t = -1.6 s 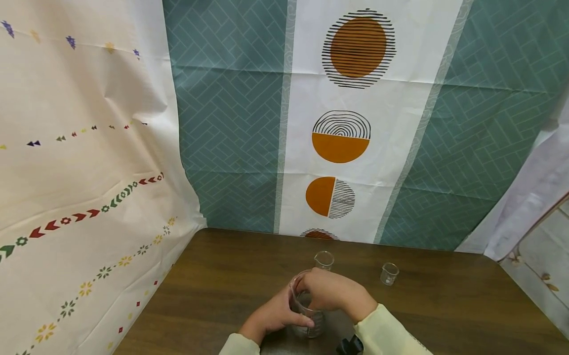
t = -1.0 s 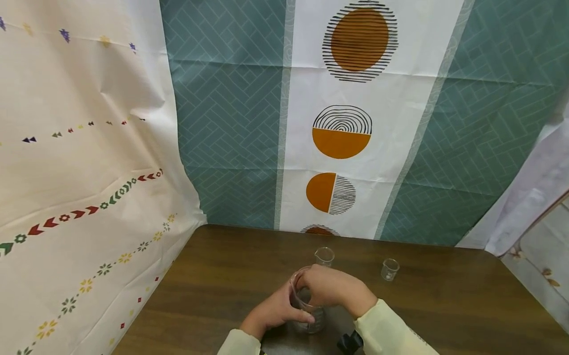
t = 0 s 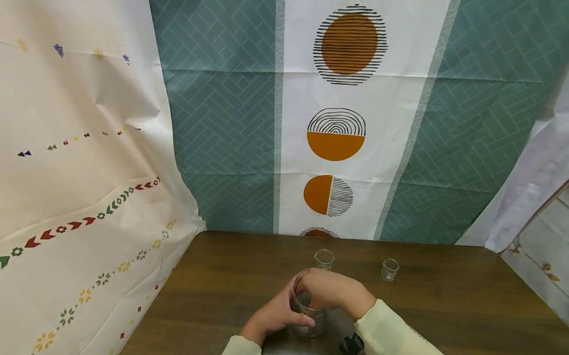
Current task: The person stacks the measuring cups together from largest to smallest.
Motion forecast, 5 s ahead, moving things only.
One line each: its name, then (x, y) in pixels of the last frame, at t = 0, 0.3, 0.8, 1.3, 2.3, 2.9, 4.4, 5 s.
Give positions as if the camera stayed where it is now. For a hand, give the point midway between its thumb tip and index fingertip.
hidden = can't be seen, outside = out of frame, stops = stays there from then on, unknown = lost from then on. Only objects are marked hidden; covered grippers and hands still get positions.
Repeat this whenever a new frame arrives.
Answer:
right hand: (300, 309) (300, 309) (301, 308) (304, 305) (313, 300) (314, 279) (321, 265) (321, 264)

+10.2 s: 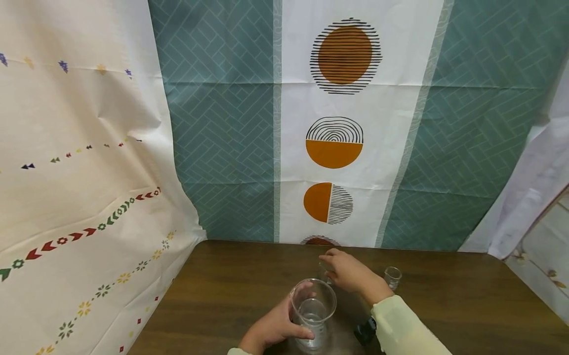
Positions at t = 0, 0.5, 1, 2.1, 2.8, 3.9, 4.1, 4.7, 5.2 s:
medium clear glass measuring cup: (326, 270) (328, 270) (328, 270) (326, 268) (325, 265) (321, 268) (317, 270) (314, 279) (312, 285)
right hand: (320, 268) (321, 267) (321, 266) (317, 263) (318, 260) (309, 261) (308, 264) (305, 274) (302, 280)

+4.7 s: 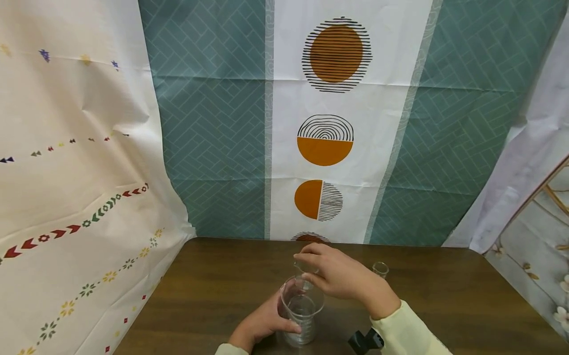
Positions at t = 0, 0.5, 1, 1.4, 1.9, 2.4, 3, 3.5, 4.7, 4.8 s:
medium clear glass measuring cup: (305, 274) (303, 281) (302, 285) (302, 289) (301, 295) (300, 298) (300, 301) (299, 303) (298, 308) (297, 308)
right hand: (296, 270) (293, 276) (291, 281) (291, 286) (292, 291) (290, 296) (291, 299) (290, 302) stops

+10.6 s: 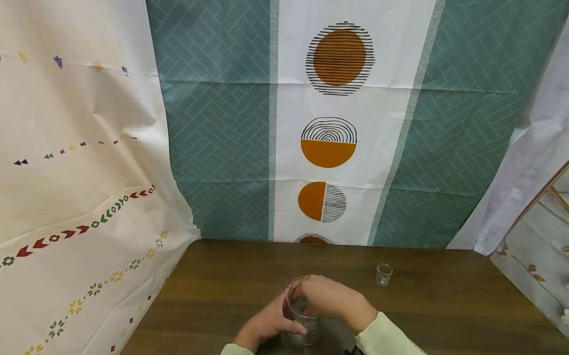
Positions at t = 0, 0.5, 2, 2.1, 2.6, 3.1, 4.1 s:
right hand: (296, 312) (296, 311) (302, 305) (303, 305) (304, 305) (309, 300) (321, 287)

